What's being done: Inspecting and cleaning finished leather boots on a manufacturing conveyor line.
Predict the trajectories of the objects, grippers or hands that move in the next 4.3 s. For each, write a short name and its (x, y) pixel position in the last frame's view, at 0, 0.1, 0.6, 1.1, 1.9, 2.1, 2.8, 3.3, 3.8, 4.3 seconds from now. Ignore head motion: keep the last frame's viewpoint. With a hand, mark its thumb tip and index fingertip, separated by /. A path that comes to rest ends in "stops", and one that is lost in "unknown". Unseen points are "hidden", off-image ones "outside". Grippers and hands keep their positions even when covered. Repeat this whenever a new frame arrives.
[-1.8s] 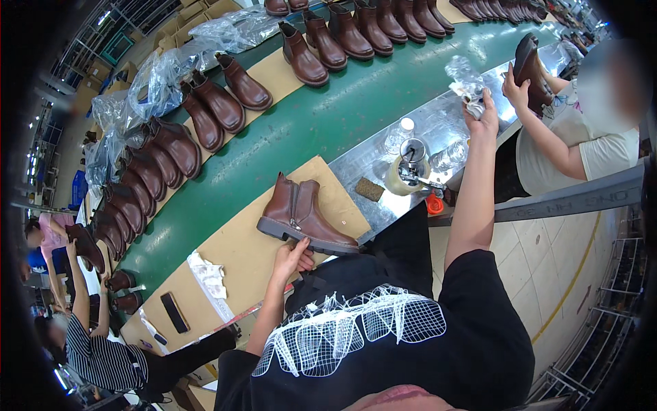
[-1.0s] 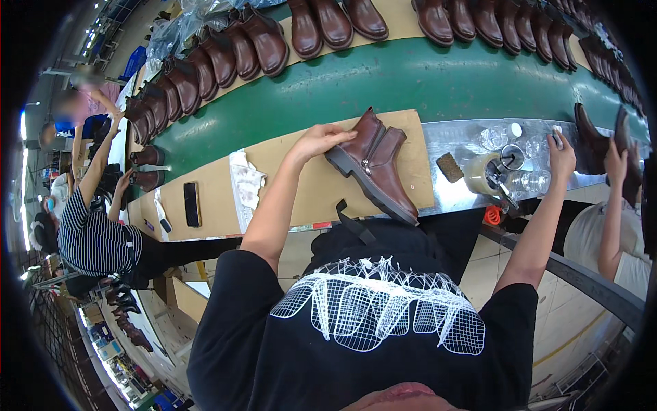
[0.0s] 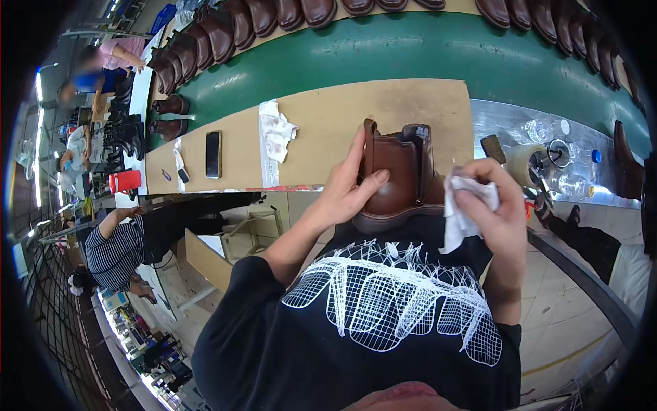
brown leather ankle boot with zipper: (395, 180) (393, 186) (386, 195) (387, 195) (393, 200) (395, 201) (395, 198) (393, 202) (392, 205) (396, 193)
white wiping cloth: (464, 208) (443, 208) (423, 210) (420, 204) (427, 202) (430, 202) (430, 197) (425, 197) (418, 193) (436, 198)
left hand: (387, 176)/(368, 130) (380, 171)/(372, 132) (373, 179)/(377, 172) (383, 160)/(392, 162) (393, 158)/(401, 152) (396, 157)/(403, 151) (393, 158)/(401, 153) (396, 158)/(403, 154) (396, 156)/(405, 153) (384, 154)/(393, 150)
right hand: (467, 197)/(470, 171) (438, 200)/(438, 175) (412, 200)/(416, 189) (408, 192)/(414, 183) (413, 186)/(422, 184) (414, 187)/(425, 185) (417, 187)/(427, 185) (412, 187)/(421, 182) (410, 187)/(413, 178) (429, 189)/(432, 184)

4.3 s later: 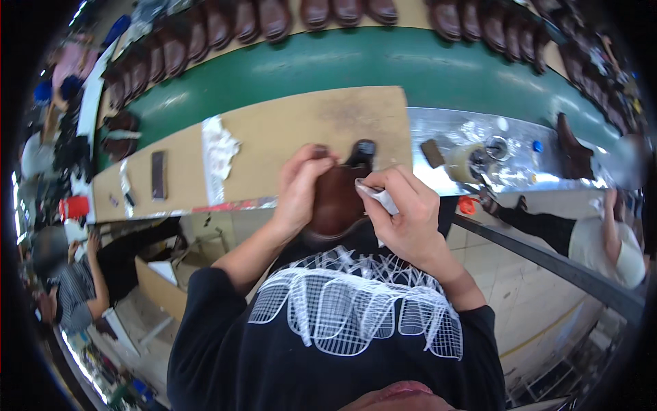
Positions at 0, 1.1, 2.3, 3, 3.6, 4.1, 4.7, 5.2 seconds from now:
brown leather ankle boot with zipper: (339, 197) (342, 192) (339, 194) (345, 192) (347, 194) (342, 204) (344, 214) (344, 208)
white wiping cloth: (379, 197) (558, 152) (540, 111) (456, 106) (485, 133) (382, 202) (369, 200) (380, 201)
clear plastic bottle with blue cap: (527, 153) (527, 153) (560, 97) (442, 129) (448, 136) stops
left hand: (324, 161)/(333, 156) (294, 159)/(302, 160) (293, 156)/(305, 155) (308, 147)/(317, 150) (318, 150)/(325, 149) (329, 161)/(335, 162) (343, 170)/(344, 166) (337, 169)/(339, 167)
right hand: (371, 189)/(373, 184) (551, 154)/(557, 148) (563, 112)/(559, 97) (456, 123)/(460, 115) (479, 123)/(483, 129) (373, 201)/(376, 186) (361, 202)/(366, 186) (370, 204)/(378, 191)

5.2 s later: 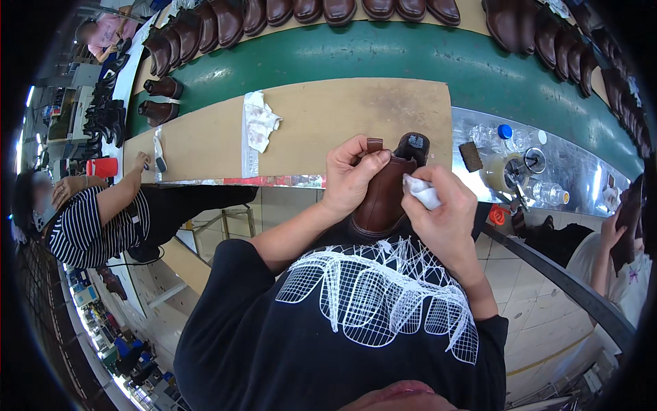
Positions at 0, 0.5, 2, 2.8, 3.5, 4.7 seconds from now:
brown leather ankle boot with zipper: (384, 193) (384, 195) (383, 195) (384, 193) (382, 193) (375, 183)
white wiping cloth: (421, 191) (420, 185) (417, 194) (414, 196) (411, 194) (487, 161)
left hand: (382, 154)/(385, 152) (386, 155)/(389, 154) (385, 153)/(388, 150) (391, 150)/(394, 148) (387, 151)/(390, 149) (371, 207)/(360, 153)
right hand: (410, 193)/(420, 181) (405, 187)/(416, 174) (406, 184)/(414, 180) (406, 173)/(414, 177) (406, 176)/(412, 178) (483, 158)/(493, 153)

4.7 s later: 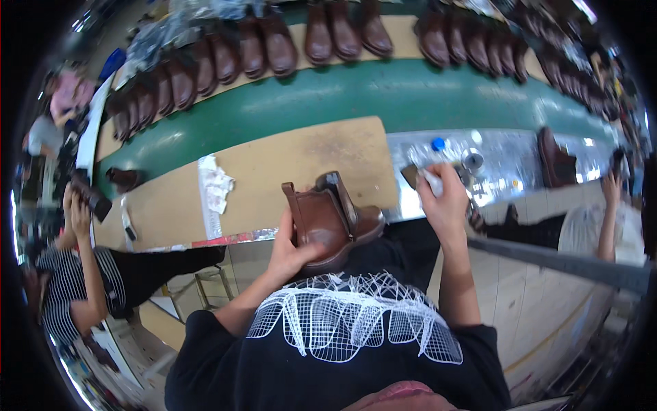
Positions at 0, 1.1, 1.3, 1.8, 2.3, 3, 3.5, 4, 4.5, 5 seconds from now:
brown leather ankle boot with zipper: (328, 224) (301, 189) (304, 187) (332, 188) (329, 185) (331, 179) (331, 175) (339, 162) (332, 153) (332, 153)
white wiping cloth: (431, 182) hidden hidden hidden hidden (576, 203) stops
metal spray gun with cup: (470, 177) (470, 177) (470, 177) (467, 189) (480, 187) (479, 186) (504, 194) (498, 194) (445, 190) (464, 208)
left hand: (328, 246)/(312, 200) (264, 199)/(261, 191) (281, 210)/(261, 183) (322, 221)/(305, 187) (318, 209)/(319, 197) (324, 215)/(319, 192) (331, 214)/(321, 187) (345, 205)/(328, 175) (342, 197)/(324, 169) (338, 197)/(320, 167)
right hand: (425, 180)/(433, 174) (529, 143)/(540, 137) (525, 181)/(525, 174) (477, 221)/(486, 213) (479, 212)/(484, 205) (476, 204)/(475, 203) (498, 216)/(504, 206) (490, 238)/(498, 194) (437, 239)/(440, 205) (451, 250)/(457, 218)

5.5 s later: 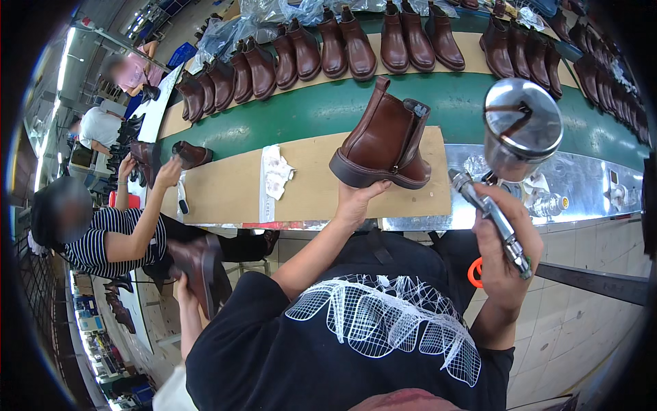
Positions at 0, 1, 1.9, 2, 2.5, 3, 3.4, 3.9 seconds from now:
metal spray gun with cup: (496, 185) (490, 188) (489, 191) (472, 201) (492, 176) (486, 186) (465, 206) (499, 181)
left hand: (386, 184)/(372, 155) (385, 183)/(369, 154) (378, 182)/(365, 156) (376, 182)/(364, 155) (376, 182)/(365, 156) (372, 178)/(366, 152) (369, 174)/(368, 156) (362, 182)/(370, 160)
right hand: (478, 221)/(482, 192) (473, 223)/(478, 195) (470, 230)/(475, 202) (463, 236)/(465, 210) (475, 212)/(480, 182) (472, 226)/(476, 198) (453, 239)/(456, 213) (482, 219)/(487, 193)

